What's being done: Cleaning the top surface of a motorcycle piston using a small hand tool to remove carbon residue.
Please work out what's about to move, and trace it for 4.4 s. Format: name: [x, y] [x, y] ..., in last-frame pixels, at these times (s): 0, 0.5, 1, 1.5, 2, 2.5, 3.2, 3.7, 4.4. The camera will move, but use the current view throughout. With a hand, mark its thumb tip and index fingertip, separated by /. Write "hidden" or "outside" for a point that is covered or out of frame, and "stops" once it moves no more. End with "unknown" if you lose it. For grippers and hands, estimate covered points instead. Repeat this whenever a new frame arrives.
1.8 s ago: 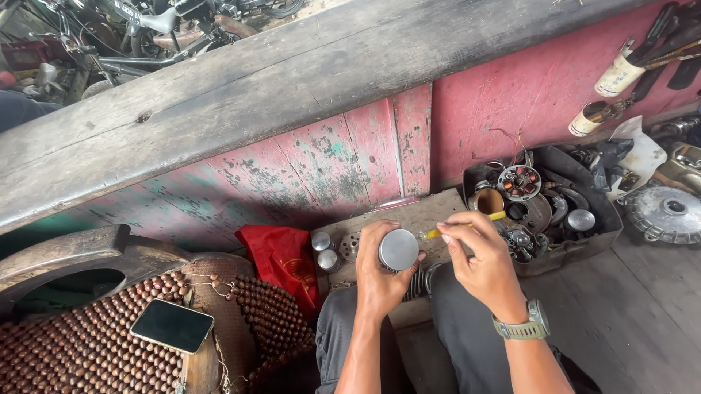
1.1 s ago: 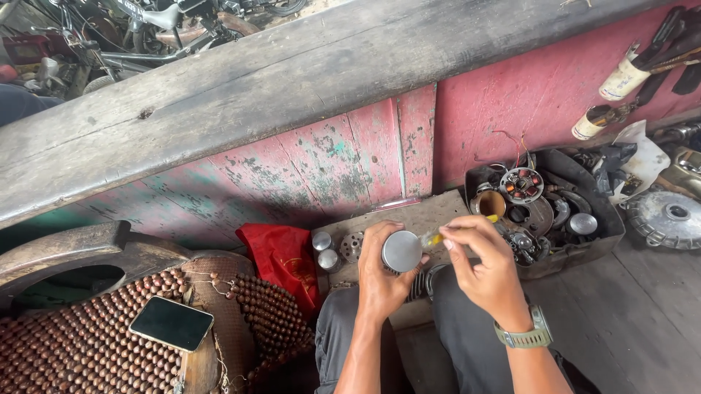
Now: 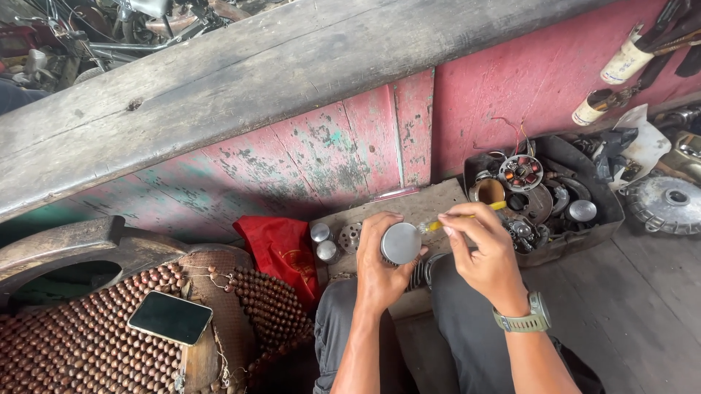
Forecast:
right hand: [452, 225]/[440, 221] [441, 232]/[428, 230] [451, 226]/[438, 220] [453, 223]/[442, 220] [445, 230]/[435, 225] [452, 225]/[443, 219] [447, 230]/[436, 228] [458, 222]/[445, 217] [444, 231]/[431, 227]

